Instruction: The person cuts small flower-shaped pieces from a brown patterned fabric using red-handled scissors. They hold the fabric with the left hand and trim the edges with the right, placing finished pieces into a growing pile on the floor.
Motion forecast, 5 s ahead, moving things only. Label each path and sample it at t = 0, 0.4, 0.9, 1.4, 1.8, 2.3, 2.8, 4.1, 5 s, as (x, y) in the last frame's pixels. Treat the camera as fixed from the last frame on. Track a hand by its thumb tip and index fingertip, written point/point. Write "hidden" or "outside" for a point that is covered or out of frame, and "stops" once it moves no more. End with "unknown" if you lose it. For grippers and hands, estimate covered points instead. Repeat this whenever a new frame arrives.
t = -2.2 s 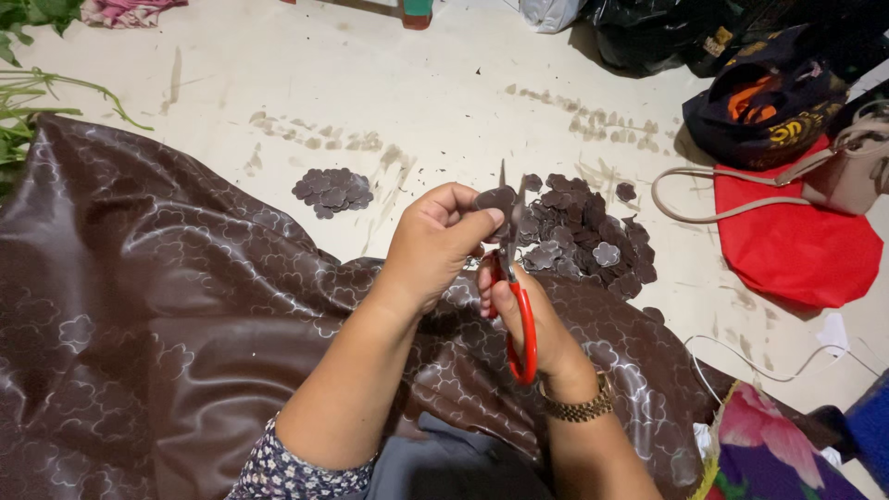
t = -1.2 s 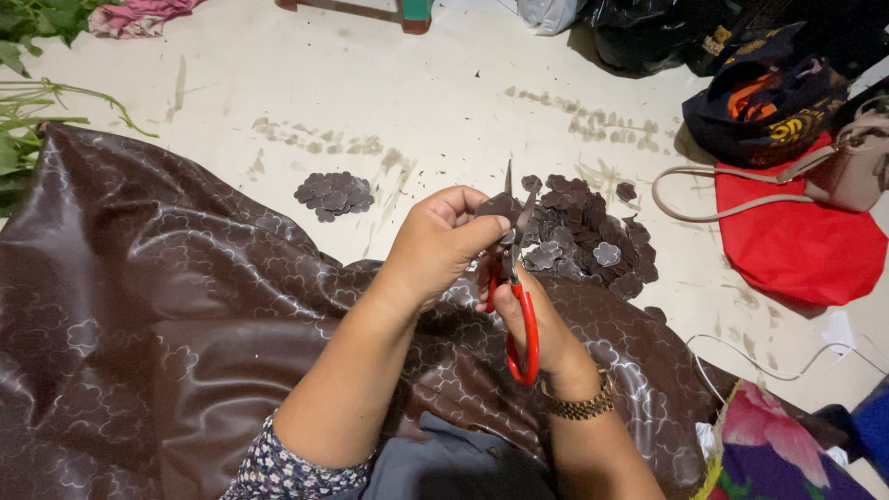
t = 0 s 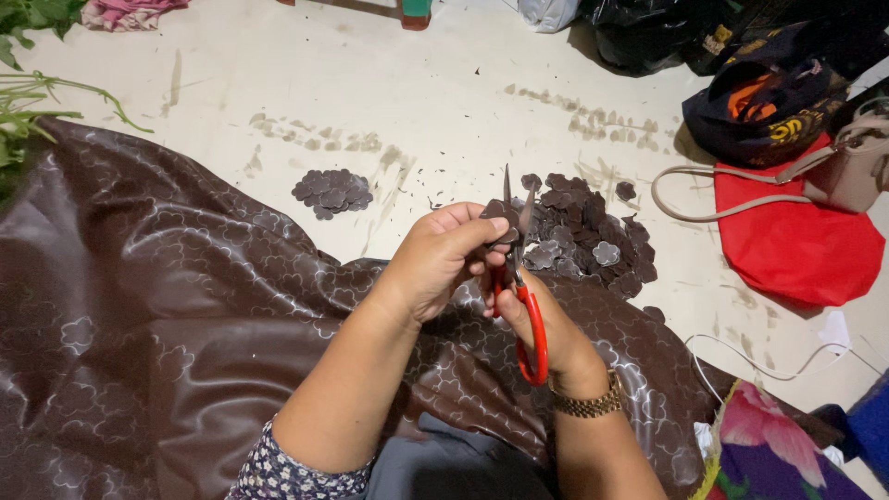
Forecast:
small brown flower-shaped fabric piece: (500, 224) (503, 226) (506, 221) (498, 218) (491, 214) (482, 212) (483, 214) (470, 221) (471, 213)
left hand: (498, 222)/(497, 233) (503, 227)/(501, 238) (508, 220)/(499, 233) (496, 218)/(494, 225) (489, 211)/(490, 220) (487, 205)/(488, 215) (488, 211)/(489, 220) (478, 216)/(478, 221) (483, 220)/(487, 225)
right hand: (500, 293)/(473, 274) (508, 280)/(487, 284) (509, 267)/(492, 283) (509, 268)/(491, 286) (508, 267)/(494, 292) (500, 271)/(488, 294) (501, 272)/(487, 294) (495, 281)/(489, 305) (496, 277)/(488, 297)

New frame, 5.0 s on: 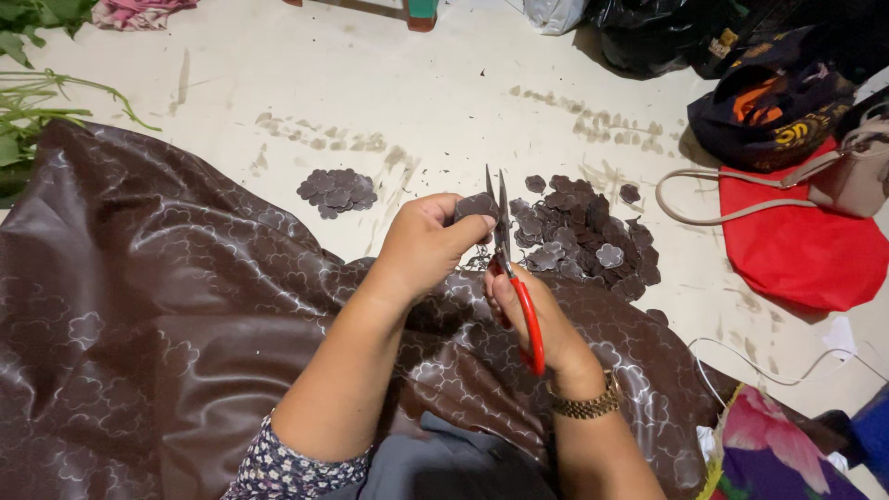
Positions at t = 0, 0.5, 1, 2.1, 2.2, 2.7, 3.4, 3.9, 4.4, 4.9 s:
small brown flower-shaped fabric piece: (475, 214) (472, 213) (474, 209) (471, 207) (473, 209) (473, 207) (477, 210) (477, 209) (483, 220) (491, 225)
right hand: (499, 278)/(491, 298) (499, 276)/(494, 298) (499, 277)/(491, 301) (495, 283)/(489, 303) (493, 284)/(490, 303) (499, 279)/(491, 302) (497, 282)/(490, 298) (499, 278)/(493, 299) (499, 290)/(478, 295) (509, 288)/(478, 279)

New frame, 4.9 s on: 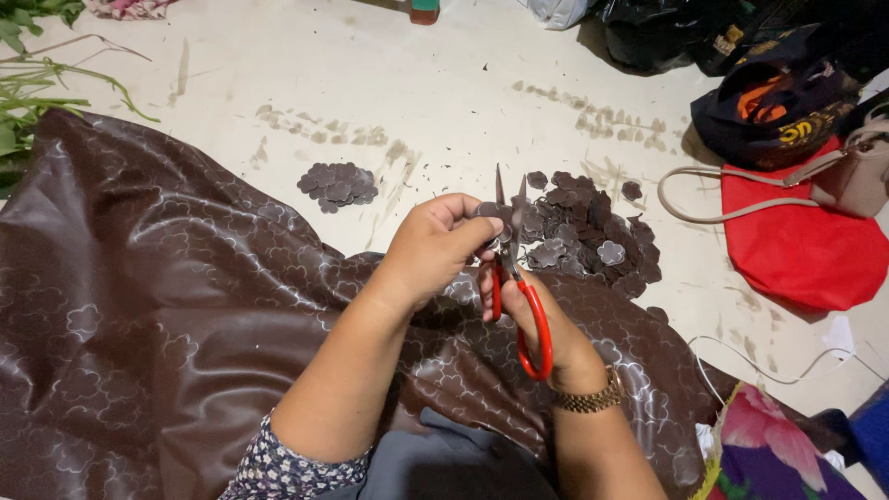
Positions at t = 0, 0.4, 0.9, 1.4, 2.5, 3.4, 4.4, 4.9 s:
small brown flower-shaped fabric piece: (493, 221) (487, 223) (495, 221) (501, 220) (492, 220) (475, 217) (473, 225) (470, 214)
left hand: (495, 224)/(502, 228) (488, 224)/(487, 232) (496, 218)/(506, 221) (498, 222)/(497, 225) (491, 217)/(488, 224) (472, 210)/(476, 218) (475, 221)/(477, 227) (474, 213)/(474, 220)
right hand: (511, 285)/(479, 275) (505, 296)/(480, 301) (507, 276)/(491, 294) (509, 269)/(496, 292) (508, 269)/(501, 293) (501, 273)/(496, 298) stops

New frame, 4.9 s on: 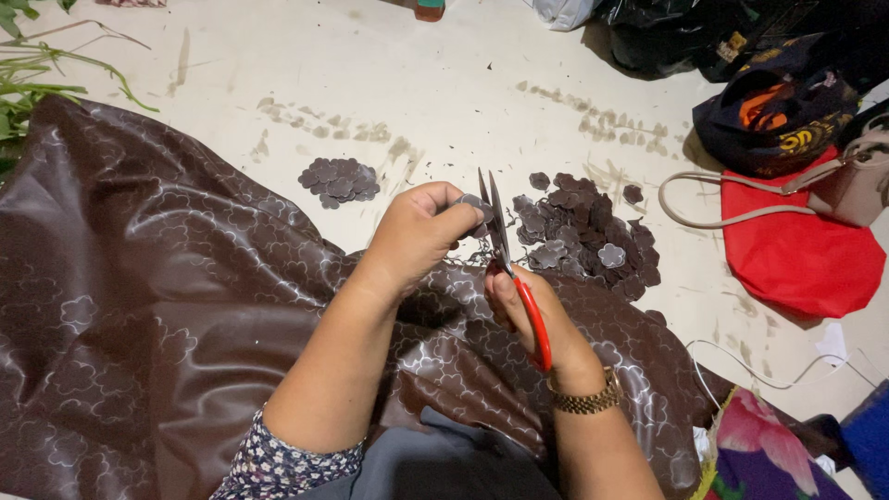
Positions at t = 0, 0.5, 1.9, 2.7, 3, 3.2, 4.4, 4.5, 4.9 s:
small brown flower-shaped fabric piece: (474, 214) (467, 206) (476, 203) (483, 200) (477, 194) (477, 196) (474, 200) (472, 202) (472, 209)
left hand: (478, 212)/(477, 220) (471, 206)/(471, 213) (484, 211)/(484, 211) (491, 206)/(492, 208) (485, 204)/(486, 204) (485, 205)/(485, 195) (480, 216)/(471, 178) stops
right hand: (499, 275)/(495, 302) (491, 276)/(497, 305) (486, 286)/(479, 295) (500, 269)/(487, 292) (498, 270)/(487, 295) stops

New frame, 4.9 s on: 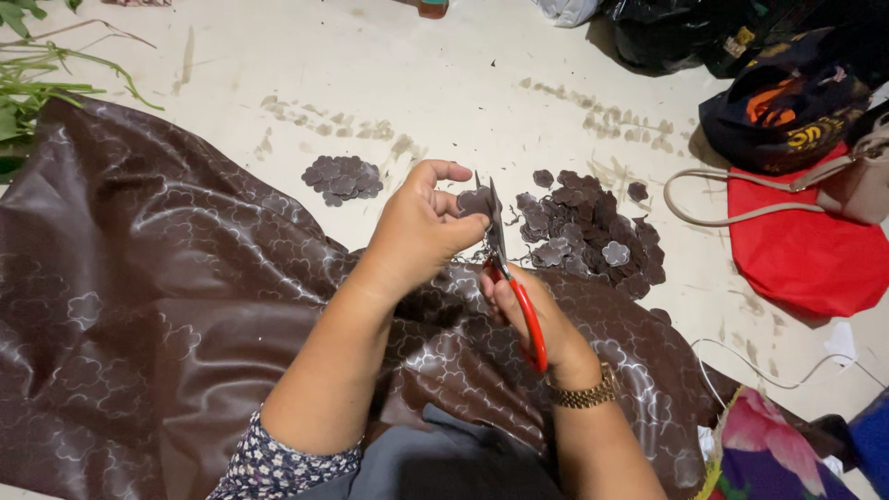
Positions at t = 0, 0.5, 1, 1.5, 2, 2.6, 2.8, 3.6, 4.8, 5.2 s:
small brown flower-shaped fabric piece: (475, 206) (478, 205) (481, 207) (492, 216) (500, 225) (506, 225) (505, 225) (478, 211) (472, 219) (471, 212)
left hand: (481, 221)/(469, 178) (484, 212)/(475, 203) (486, 214)/(477, 210) (497, 225)/(495, 218) (503, 228)/(499, 232) (507, 224)/(501, 236) (506, 224)/(501, 237) (475, 213)/(481, 214) (478, 216)/(483, 224) (479, 211)/(486, 215)
right hand: (499, 283)/(488, 299) (496, 283)/(485, 297) (500, 286)/(486, 296) (504, 293)/(477, 291) (512, 291)/(482, 271) (512, 272)/(485, 269) (511, 271)/(485, 272) (492, 269)/(494, 288) (496, 281)/(485, 298) (502, 273)/(489, 300)

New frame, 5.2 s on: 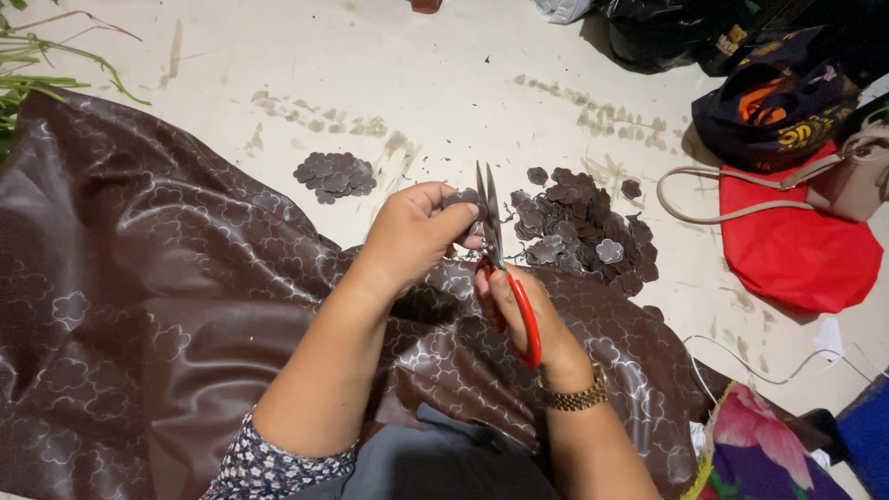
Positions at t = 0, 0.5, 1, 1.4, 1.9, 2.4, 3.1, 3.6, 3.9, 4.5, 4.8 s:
left hand: (473, 208)/(480, 212) (474, 213)/(476, 219) (477, 215)/(481, 222) (472, 212)/(474, 224) (477, 218)/(477, 208) (477, 219)/(469, 200) (473, 211)/(464, 188) stops
right hand: (496, 271)/(483, 298) (483, 284)/(469, 292) (486, 277)/(476, 296) (489, 274)/(483, 297) (492, 280)/(477, 295) (497, 279)/(484, 296) (493, 276)/(484, 298) (498, 281)/(483, 297) stops

